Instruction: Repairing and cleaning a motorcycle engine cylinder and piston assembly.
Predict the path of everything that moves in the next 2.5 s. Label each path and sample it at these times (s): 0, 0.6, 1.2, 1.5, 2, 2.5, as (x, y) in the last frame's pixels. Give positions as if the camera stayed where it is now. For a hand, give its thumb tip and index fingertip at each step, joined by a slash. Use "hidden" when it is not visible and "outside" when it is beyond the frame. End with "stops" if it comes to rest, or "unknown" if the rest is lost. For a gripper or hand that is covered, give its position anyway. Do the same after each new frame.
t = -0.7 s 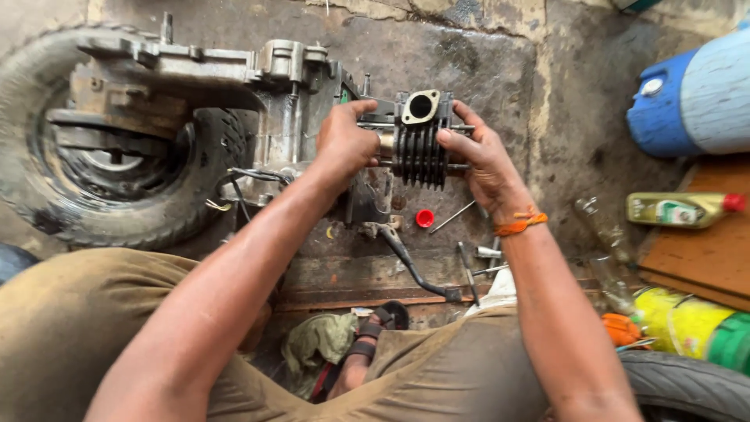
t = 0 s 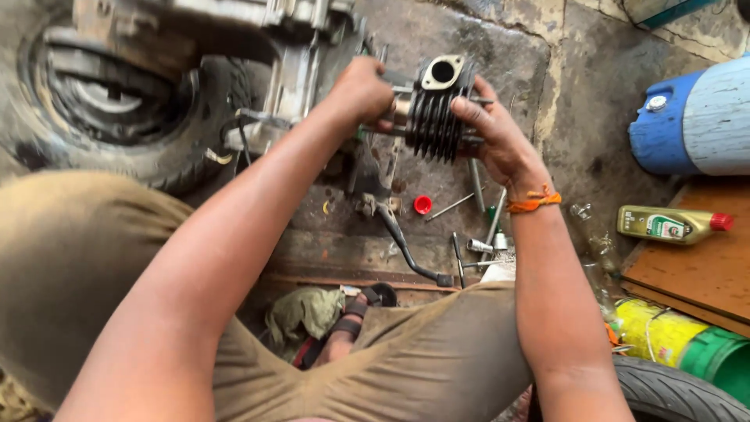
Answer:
black finned engine cylinder block: (438, 114) (450, 102) (454, 122) (457, 125) (463, 127) (461, 132)
left hand: (391, 101)/(392, 68) (399, 153)/(394, 140) (430, 147)/(439, 143) (427, 148)/(449, 137) (407, 147)/(416, 128) (399, 137)/(413, 118)
right hand: (459, 105)/(463, 75) (476, 87)/(461, 83) (480, 101)/(456, 102) (483, 108)/(464, 102) (485, 135)/(471, 114) (477, 147)/(475, 123)

